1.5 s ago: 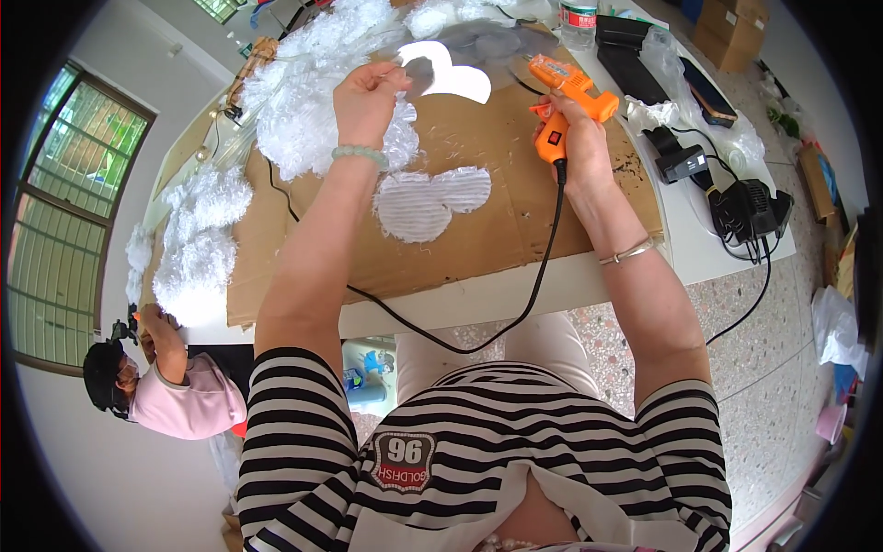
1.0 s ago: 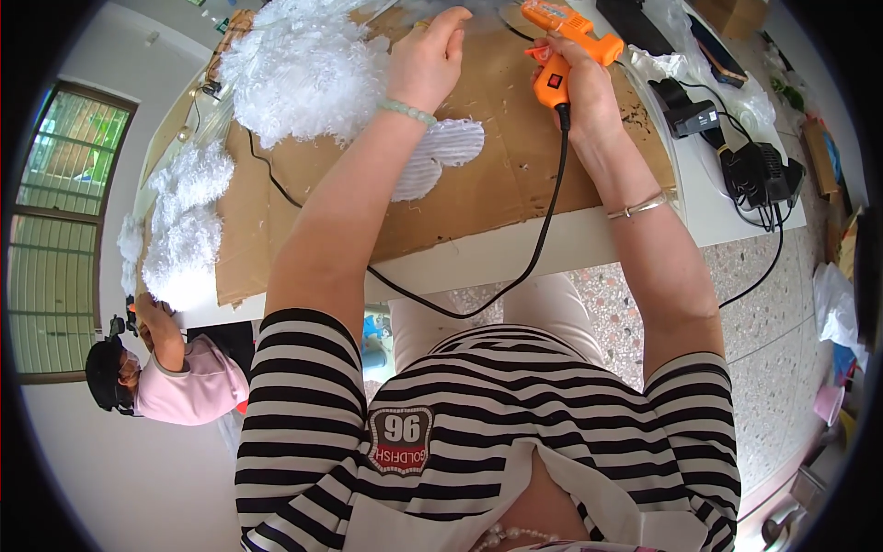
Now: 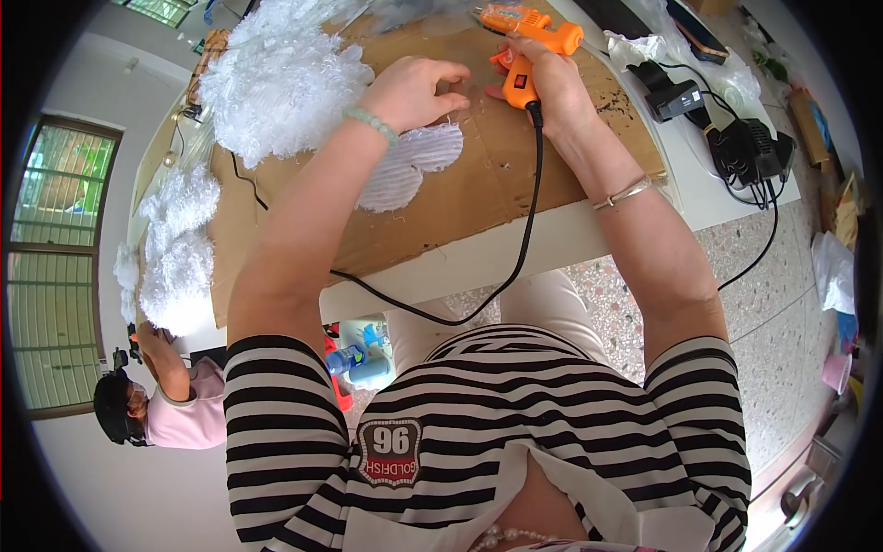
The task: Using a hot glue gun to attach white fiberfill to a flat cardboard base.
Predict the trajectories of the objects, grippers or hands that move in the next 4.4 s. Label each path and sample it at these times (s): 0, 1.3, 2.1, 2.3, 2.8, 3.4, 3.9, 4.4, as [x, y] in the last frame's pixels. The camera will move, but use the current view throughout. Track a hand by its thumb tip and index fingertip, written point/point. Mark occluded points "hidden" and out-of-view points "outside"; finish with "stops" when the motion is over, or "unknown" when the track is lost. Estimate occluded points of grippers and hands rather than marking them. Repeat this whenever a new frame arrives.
orange hot glue gun: [530, 43] [523, 45] [536, 46] [527, 48] [517, 57] [483, 73] stops
clear plastic wing-shaped sheet: [466, 90] [389, 36] [398, 164] [401, 160] [404, 161] hidden hidden hidden
left hand: [463, 100]/[463, 77] [354, 35]/[357, 13] [352, 179]/[356, 170] [361, 185]/[369, 175] [390, 201]/[381, 172] [386, 194]/[380, 173] [376, 175]/[382, 162] [392, 192]/[391, 168]
right hand: [516, 37]/[505, 39] [510, 41]/[497, 44] [517, 24]/[500, 32] [510, 25]/[493, 34] [494, 35]/[481, 48] [468, 77]/[456, 82] stops

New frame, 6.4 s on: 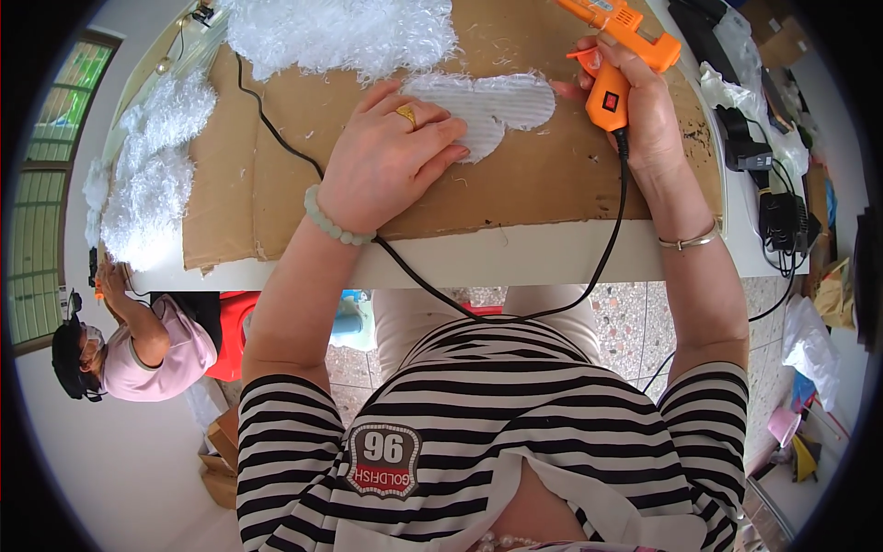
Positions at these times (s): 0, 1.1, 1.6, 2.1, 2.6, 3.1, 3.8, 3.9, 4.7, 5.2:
orange hot glue gun: [621, 50] [606, 54] [604, 52] [608, 40] [544, 79] [535, 72] [575, 75] [585, 75] [521, 63] [617, 73]
left hand: [456, 150]/[458, 130] [456, 148]/[455, 130] [454, 148]/[455, 132] [460, 153]/[448, 139] [468, 167]/[446, 148] [471, 166]/[446, 153] [467, 161]/[448, 150] stops
right hand: [609, 39]/[582, 42] [590, 47]/[569, 50] [587, 47]/[569, 51] [598, 51]/[574, 49] [541, 120]/[541, 111] [533, 109]/[542, 98] [575, 113]/[582, 98] [584, 114]/[589, 100] [528, 100]/[536, 81] [618, 114]/[622, 100]

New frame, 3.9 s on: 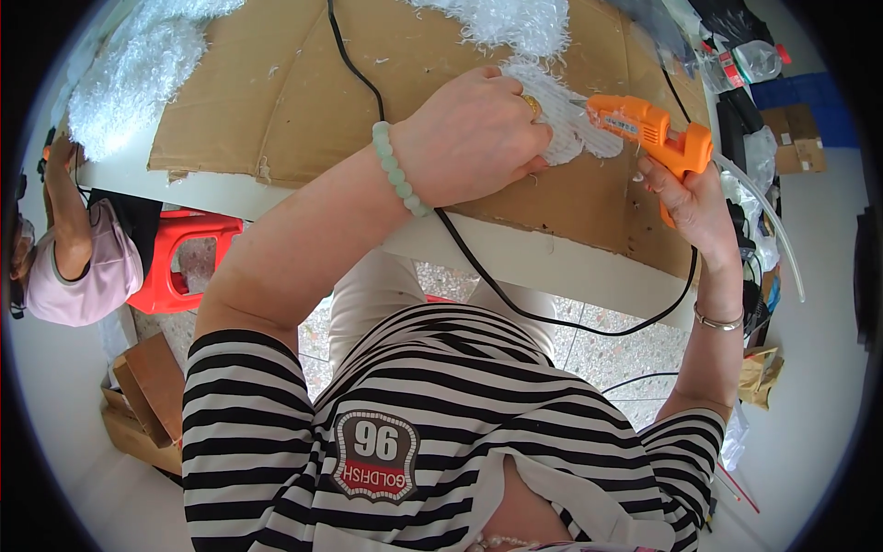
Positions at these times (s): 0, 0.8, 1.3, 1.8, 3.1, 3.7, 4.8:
orange hot glue gun: [655, 135] [614, 99] [681, 147] [687, 149] [678, 156] [676, 153] [657, 134]
right hand: [642, 165]/[645, 154] [608, 133]/[615, 119] [670, 178]/[672, 167] [675, 174]/[676, 161] [666, 183]/[669, 174] [665, 181]/[666, 163] [648, 165]/[656, 153]

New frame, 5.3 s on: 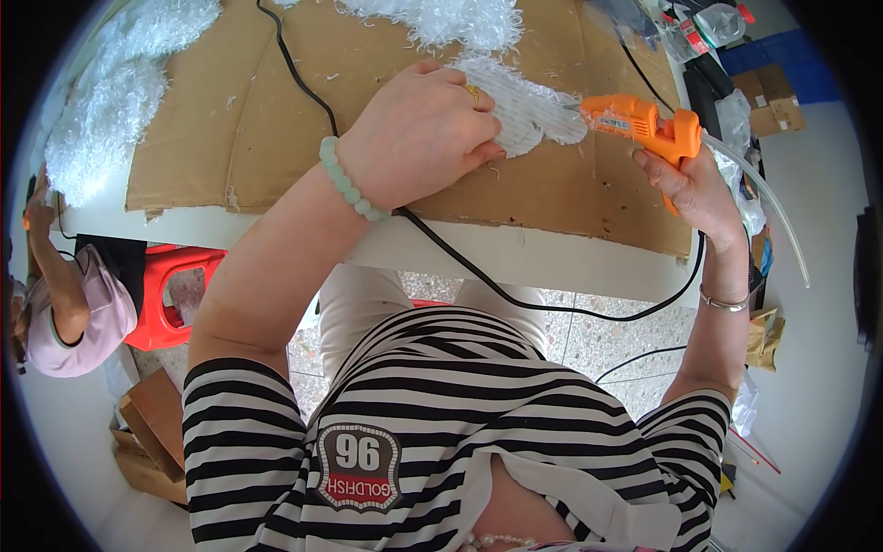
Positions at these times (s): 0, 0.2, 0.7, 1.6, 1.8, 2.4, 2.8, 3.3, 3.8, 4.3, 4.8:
orange hot glue gun: [647, 128] [655, 131] [674, 130] [616, 100] [614, 99] [611, 100] [615, 103] [633, 105] [640, 107] stops
left hand: [488, 148]/[469, 139] [489, 148]/[471, 137] [488, 148]/[474, 136] [482, 126]/[476, 118] [473, 68]/[483, 67] [471, 69]/[480, 73] [488, 68]/[502, 66] [503, 78]/[519, 87] [530, 70]/[560, 64] [527, 94]/[575, 97] [543, 96]/[592, 91]
right hand: [638, 157]/[645, 145] [646, 161]/[650, 148] [658, 156]/[660, 142] [605, 92]/[581, 98] [604, 92]/[580, 98] [601, 92]/[581, 104] [606, 93]/[584, 105] [628, 95]/[604, 88] [638, 93]/[616, 89] stops

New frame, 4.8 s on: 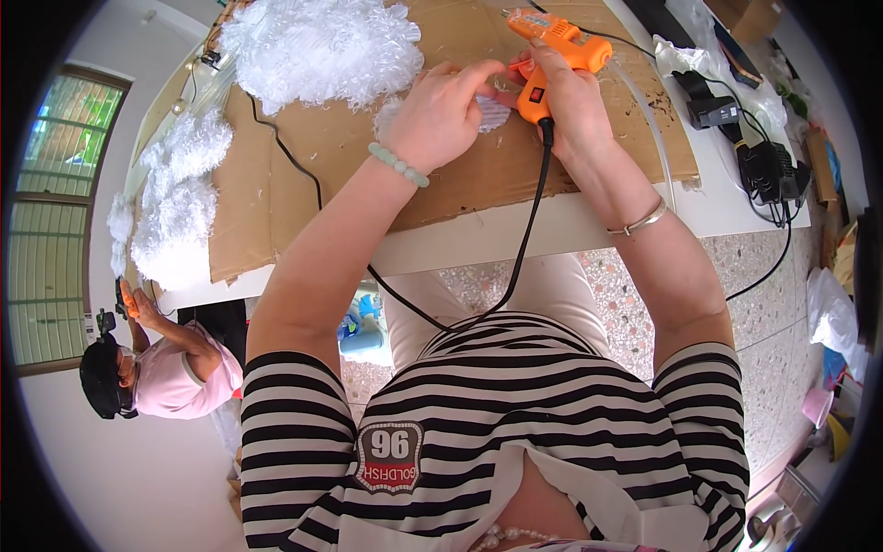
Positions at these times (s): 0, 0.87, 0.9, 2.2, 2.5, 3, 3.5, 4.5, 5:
orange hot glue gun: [555, 52] [496, 75] [488, 81] [469, 95] [464, 98] [464, 106] [475, 108] [523, 71] [539, 85]
left hand: [462, 96]/[499, 67] [369, 126]/[366, 115] [376, 123]/[372, 112] [392, 106]/[393, 105] [390, 107]/[391, 104] [390, 107]/[391, 104] [385, 108]/[392, 106] [395, 113]/[398, 105] [403, 104]/[404, 101]
right hand: [537, 42]/[527, 50] [491, 85]/[484, 93] [483, 102]/[480, 108] [463, 122]/[478, 128] [460, 126]/[479, 131] [462, 130]/[480, 134] [477, 138]/[492, 138] [521, 89]/[520, 102] [543, 91]/[533, 111]

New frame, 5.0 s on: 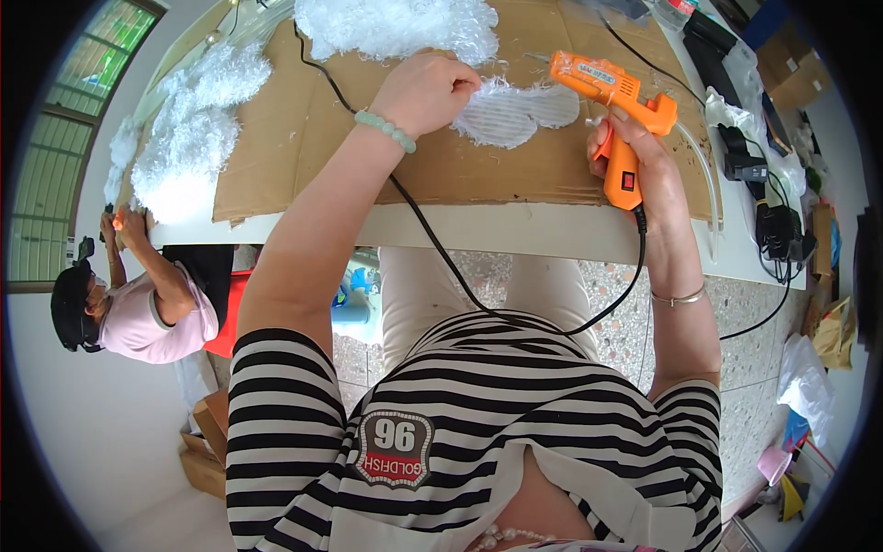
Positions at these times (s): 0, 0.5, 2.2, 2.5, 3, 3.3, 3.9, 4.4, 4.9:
orange hot glue gun: [617, 102] [660, 107] [539, 101] [541, 106] [554, 114] [534, 100] [589, 127] [617, 131] [571, 120]
left hand: [469, 82]/[468, 80] [418, 101]/[416, 95] [455, 118]/[450, 117] [452, 118]/[447, 117] [454, 116]/[446, 112] [455, 117]/[450, 115] [474, 116]/[466, 115] [452, 101]/[451, 92] [470, 131]/[486, 100]
right hand: [619, 108]/[604, 124] [669, 121]/[642, 132] [530, 124]/[532, 133] [536, 135]/[545, 142] [548, 143]/[554, 148] [526, 127]/[537, 133] [585, 156]/[581, 159] [615, 159]/[609, 164] [570, 147]/[569, 149]

